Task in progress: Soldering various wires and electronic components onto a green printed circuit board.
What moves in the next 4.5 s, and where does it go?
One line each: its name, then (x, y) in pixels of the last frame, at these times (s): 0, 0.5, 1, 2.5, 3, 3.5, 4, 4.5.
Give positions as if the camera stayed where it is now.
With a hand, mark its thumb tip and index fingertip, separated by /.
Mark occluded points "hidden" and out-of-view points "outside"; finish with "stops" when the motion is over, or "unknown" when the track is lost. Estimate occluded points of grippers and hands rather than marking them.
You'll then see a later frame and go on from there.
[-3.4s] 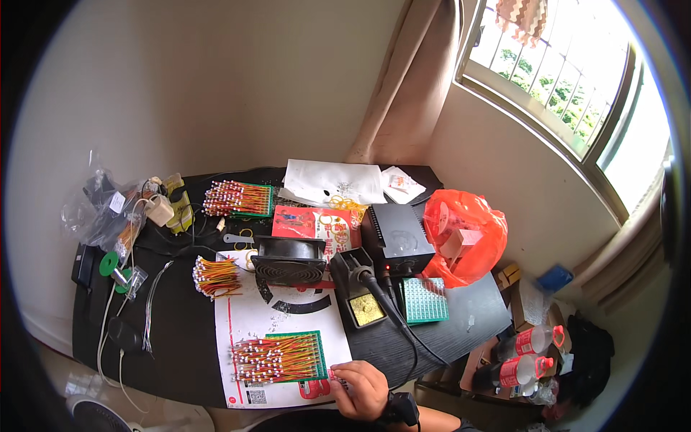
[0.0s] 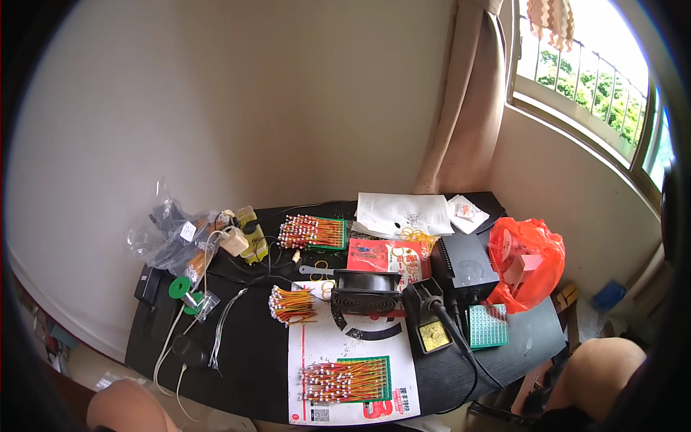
black soldering iron: (446, 320) (446, 320) (446, 320) (442, 349) (445, 350) stops

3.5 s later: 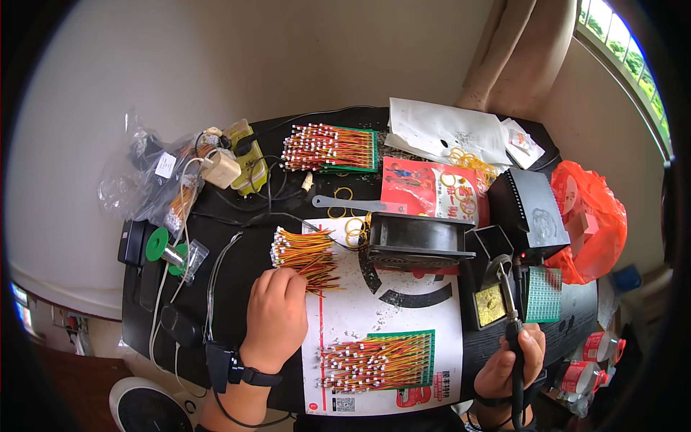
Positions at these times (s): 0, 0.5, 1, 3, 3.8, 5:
left hand: (299, 293)/(303, 285) (298, 295)/(305, 277) (297, 298)/(304, 280) (301, 305)/(300, 280) (309, 288)/(312, 277) (317, 281)/(319, 271)
right hand: (507, 359)/(523, 329) (509, 362)/(524, 331) (511, 363)/(526, 332) (517, 366)/(531, 331) stops

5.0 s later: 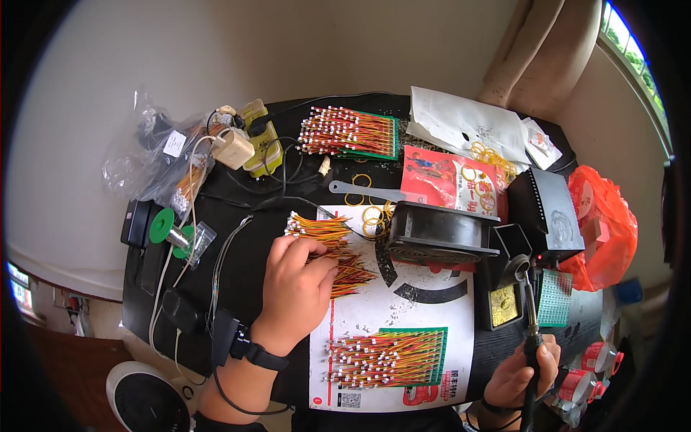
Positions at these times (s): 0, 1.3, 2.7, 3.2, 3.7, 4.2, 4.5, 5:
black soldering iron: (532, 343) (523, 312) (522, 347) (505, 377) (493, 381) (487, 385) stops
thin wire lead with white connector: hidden (357, 337) hidden hidden hidden (399, 353) stops
left hand: (329, 271)/(332, 260) (373, 347)/(374, 341) (401, 371)/(418, 360) (402, 382)/(419, 374) (397, 374)/(416, 360) stops
right hand: (525, 374)/(542, 341) (523, 331)/(541, 307) (524, 360)/(527, 332) (494, 383)/(507, 363) (481, 384)/(495, 367) (463, 385)/(481, 373) stops

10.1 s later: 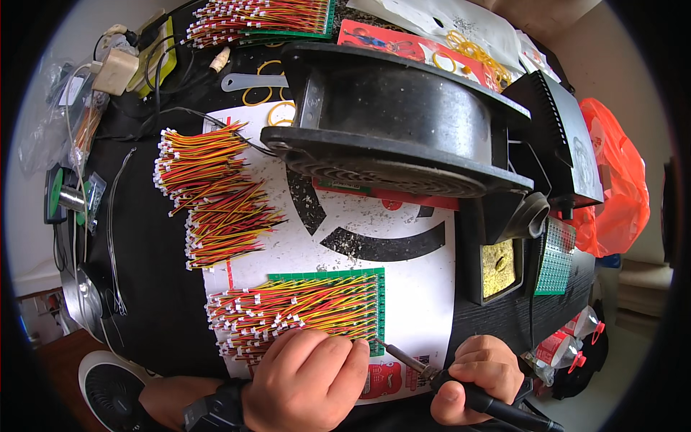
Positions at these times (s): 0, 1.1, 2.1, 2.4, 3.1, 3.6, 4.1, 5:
black soldering iron: (466, 391) (485, 380) (489, 382) (486, 380) (475, 397) (475, 394) (467, 396) (459, 392)
thin wire lead with white connector: hidden hidden (326, 358) (333, 402) (298, 366) (335, 371) hidden hidden
left hand: (348, 363)/(364, 345) (213, 275)/(208, 258) (302, 348)/(313, 341) (312, 353)/(320, 354) (317, 365)/(331, 351) (333, 369)/(346, 352) (350, 365)/(366, 350) (340, 364)/(361, 345)
right hand: (426, 389)/(458, 369) (477, 378)/(485, 357) (453, 414)/(488, 358) (464, 407)/(493, 357) (447, 392)/(467, 372) (445, 392)/(465, 370) (435, 395)/(458, 374) (426, 388)/(452, 374)

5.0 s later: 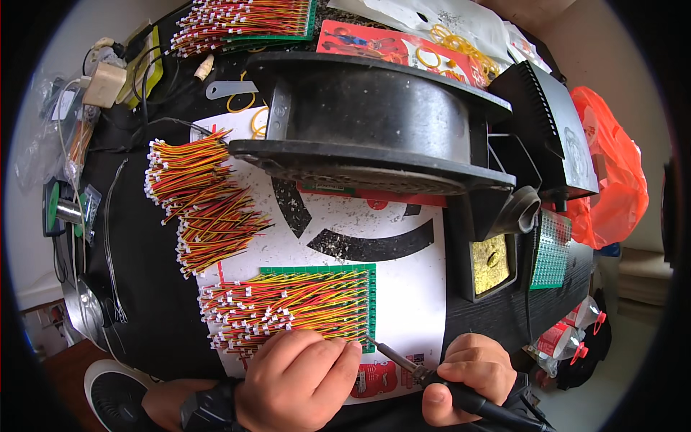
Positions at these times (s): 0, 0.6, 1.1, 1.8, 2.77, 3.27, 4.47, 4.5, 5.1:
right hand: (420, 386)/(445, 372) (417, 385)/(442, 371) (436, 398)/(457, 375) (423, 390)/(445, 376) (433, 388)/(453, 375) (416, 389)/(444, 373) (418, 388)/(444, 374) (418, 388)/(444, 374) (425, 393)/(451, 374)

